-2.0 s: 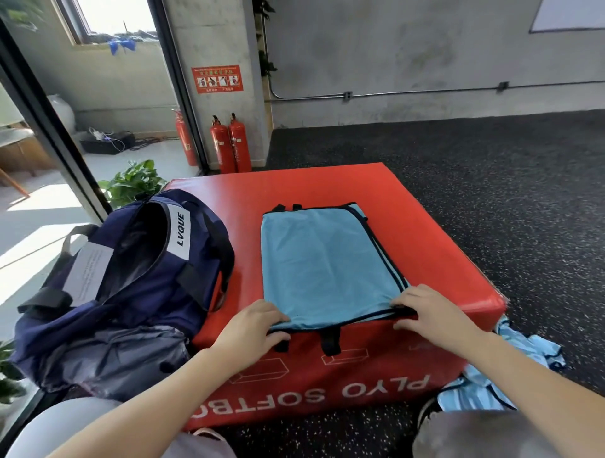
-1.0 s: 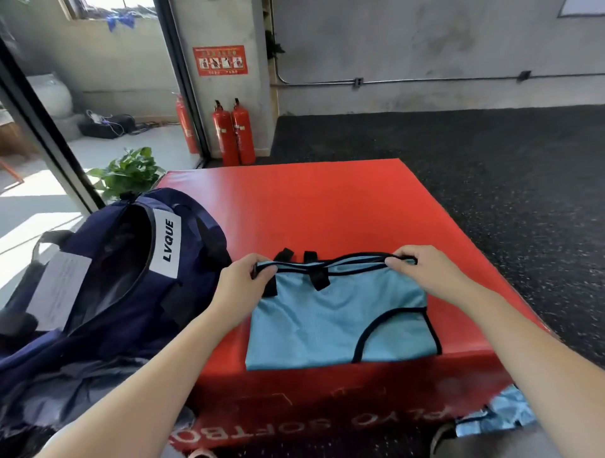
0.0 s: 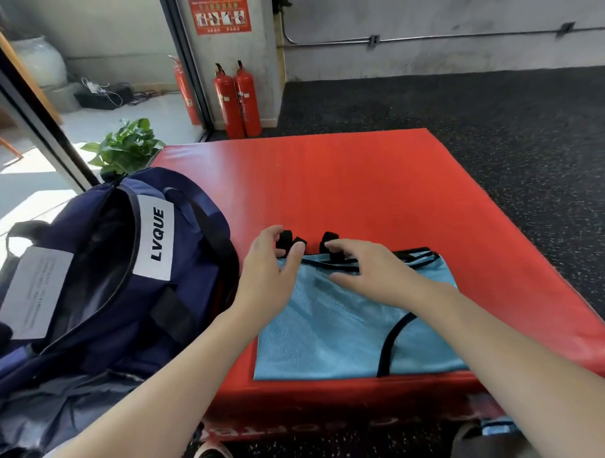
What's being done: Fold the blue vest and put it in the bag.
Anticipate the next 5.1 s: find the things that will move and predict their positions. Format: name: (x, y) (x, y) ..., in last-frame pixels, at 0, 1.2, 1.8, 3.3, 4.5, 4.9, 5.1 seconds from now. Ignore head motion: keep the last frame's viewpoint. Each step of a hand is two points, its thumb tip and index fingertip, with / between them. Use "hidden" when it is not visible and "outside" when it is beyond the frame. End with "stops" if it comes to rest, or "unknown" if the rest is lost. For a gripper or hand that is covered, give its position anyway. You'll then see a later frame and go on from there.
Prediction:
light blue vest with black trim: (350, 321) (339, 311) (351, 301) (365, 310) (369, 300) (364, 299) (351, 300)
left hand: (300, 245)/(284, 227) (346, 258)/(325, 257) (395, 269)/(382, 242) (315, 359)/(318, 359) (305, 290)/(311, 265) (302, 280)/(305, 276) (294, 276)/(302, 271)
right hand: (331, 274)/(326, 241) (386, 284)/(402, 287) (400, 318)/(425, 320) (427, 370)/(429, 363) (379, 258)/(387, 266) (382, 254)/(395, 242) (366, 275)/(375, 272)

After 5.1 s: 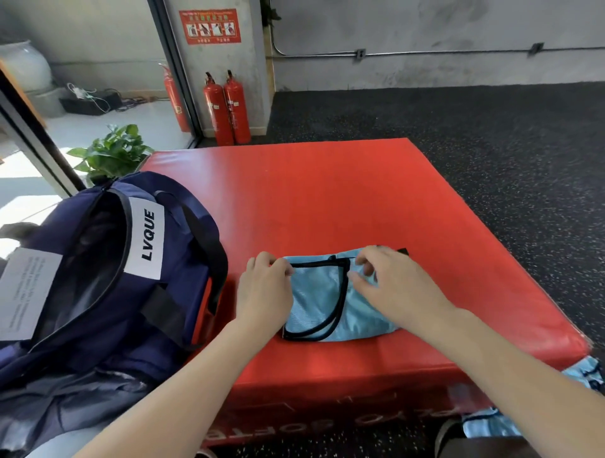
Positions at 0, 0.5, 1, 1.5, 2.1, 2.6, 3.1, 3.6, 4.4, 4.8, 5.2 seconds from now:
light blue vest with black trim: (336, 297) (357, 279) (352, 267) (351, 262) (351, 283) (358, 302) (364, 307) (359, 306) (359, 312) (334, 287) (273, 262)
left hand: (281, 276)/(289, 271) (317, 295)/(317, 285) (318, 299)/(326, 298) (333, 303)/(327, 300) (347, 287)/(341, 295) (329, 274)/(332, 267) (346, 298)/(351, 289) (364, 322)/(358, 327) (341, 302)/(349, 291) (304, 269)/(318, 260) (238, 263)/(239, 231)
right hand: (349, 273)/(358, 271) (369, 278)/(392, 288) (350, 319)/(351, 305) (352, 307)/(358, 307) (391, 305)/(397, 303) (388, 280)/(395, 281) (380, 280)/(392, 278) (374, 296)/(384, 276) (372, 298)/(361, 279) (359, 295)/(358, 278) (318, 249)/(329, 241)

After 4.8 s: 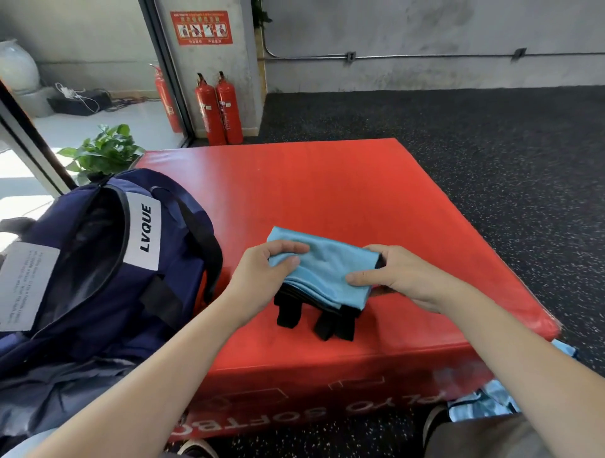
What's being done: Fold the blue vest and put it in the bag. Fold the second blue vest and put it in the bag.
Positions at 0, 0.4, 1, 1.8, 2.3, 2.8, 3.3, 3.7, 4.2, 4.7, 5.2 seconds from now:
light blue vest with black trim: (323, 276) (268, 251) (20, 237) (125, 260) (110, 264) (107, 268) stops
light blue vest with black trim: hidden hidden hidden hidden hidden hidden (536, 365) (536, 365) (536, 365) (531, 354) (599, 375)
left hand: (295, 259)/(308, 250) (232, 252)/(232, 222) outside (68, 271)/(71, 239) (72, 262)/(69, 239) (236, 271)/(234, 245) (456, 347)/(463, 327) (574, 416)/(570, 396) (548, 421)/(535, 400) (544, 412)/(532, 392) (578, 407)/(563, 366)
right hand: (347, 282)/(346, 267) (307, 239)/(318, 231) (45, 231)/(35, 207) (136, 259)/(142, 229) (113, 262)/(116, 235) (264, 277)/(260, 266) (467, 358)/(466, 345) (537, 426)/(540, 419) (547, 406)/(545, 400) (533, 373)/(543, 380) outside

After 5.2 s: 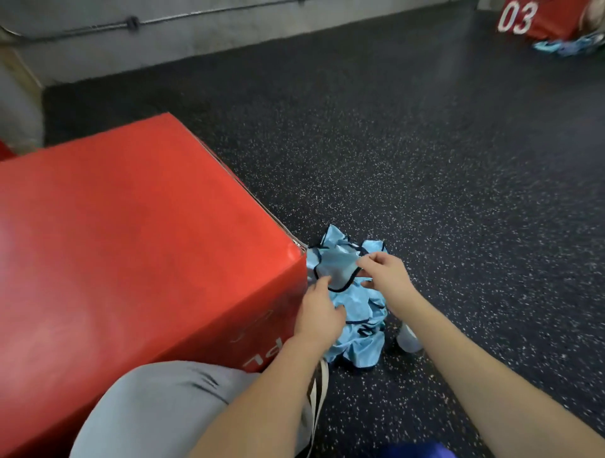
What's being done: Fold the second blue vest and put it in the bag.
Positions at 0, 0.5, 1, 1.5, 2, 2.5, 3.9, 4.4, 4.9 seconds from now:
light blue vest with black trim: (342, 274) (337, 300) (233, 175) hidden outside (21, 281) outside (23, 253) (20, 248)
left hand: (340, 304)/(330, 276) (296, 221)/(303, 219) unknown
right hand: (357, 263)/(361, 267) (318, 168)/(330, 175) unknown

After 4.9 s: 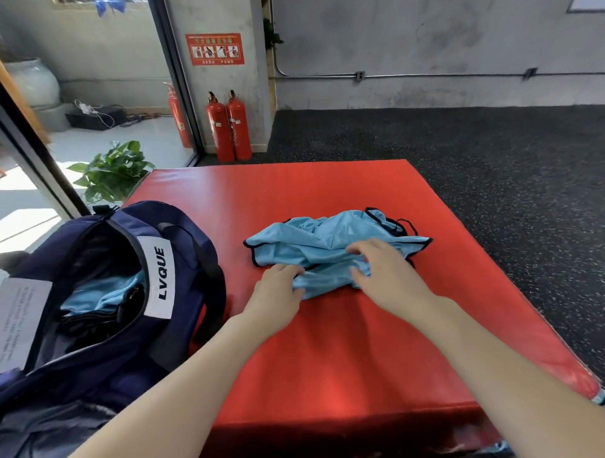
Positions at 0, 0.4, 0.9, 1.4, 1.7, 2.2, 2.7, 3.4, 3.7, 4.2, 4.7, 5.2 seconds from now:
light blue vest with black trim: (331, 247) (340, 245) (336, 252) (331, 256) (333, 255) (338, 261) (342, 265) (345, 298) (343, 297) (347, 295) (337, 291) (344, 294)
left hand: (299, 288)/(302, 270) (311, 282)/(328, 262) (291, 297)/(327, 286) (301, 289)/(310, 276) (305, 285)/(310, 280) (279, 269)/(281, 267) (252, 269)/(265, 264) (262, 360)/(267, 362) (285, 348)/(291, 342) (301, 331)/(301, 319) (287, 260)/(296, 246) (290, 258)/(293, 257)
right hand: (352, 268)/(346, 250) (330, 284)/(314, 251) (307, 315)/(307, 285) (329, 291)/(338, 287) (335, 287)/(337, 290) (383, 300)/(398, 296) (429, 309)/(440, 303) (439, 335)/(469, 355) (411, 332)/(440, 353) (412, 321)/(436, 343) (366, 265)/(367, 253) (369, 271)/(369, 270)

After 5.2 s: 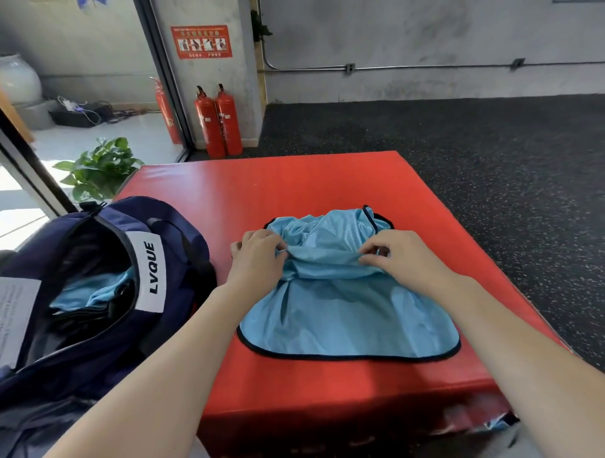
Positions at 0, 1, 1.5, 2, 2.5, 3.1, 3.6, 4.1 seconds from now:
left hand: (282, 250)/(284, 249) (287, 311)/(291, 304) (309, 300)/(305, 303) (288, 279)/(302, 279) (298, 295)/(303, 287) (265, 248)/(274, 248) (257, 253)/(267, 252) (246, 314)/(260, 316)
right hand: (359, 260)/(360, 259) (358, 337)/(358, 315) (367, 267)/(372, 272) (375, 282)/(371, 276) (382, 308)/(372, 293) (428, 243)/(420, 242) (429, 258)/(422, 253) (448, 319)/(426, 330)

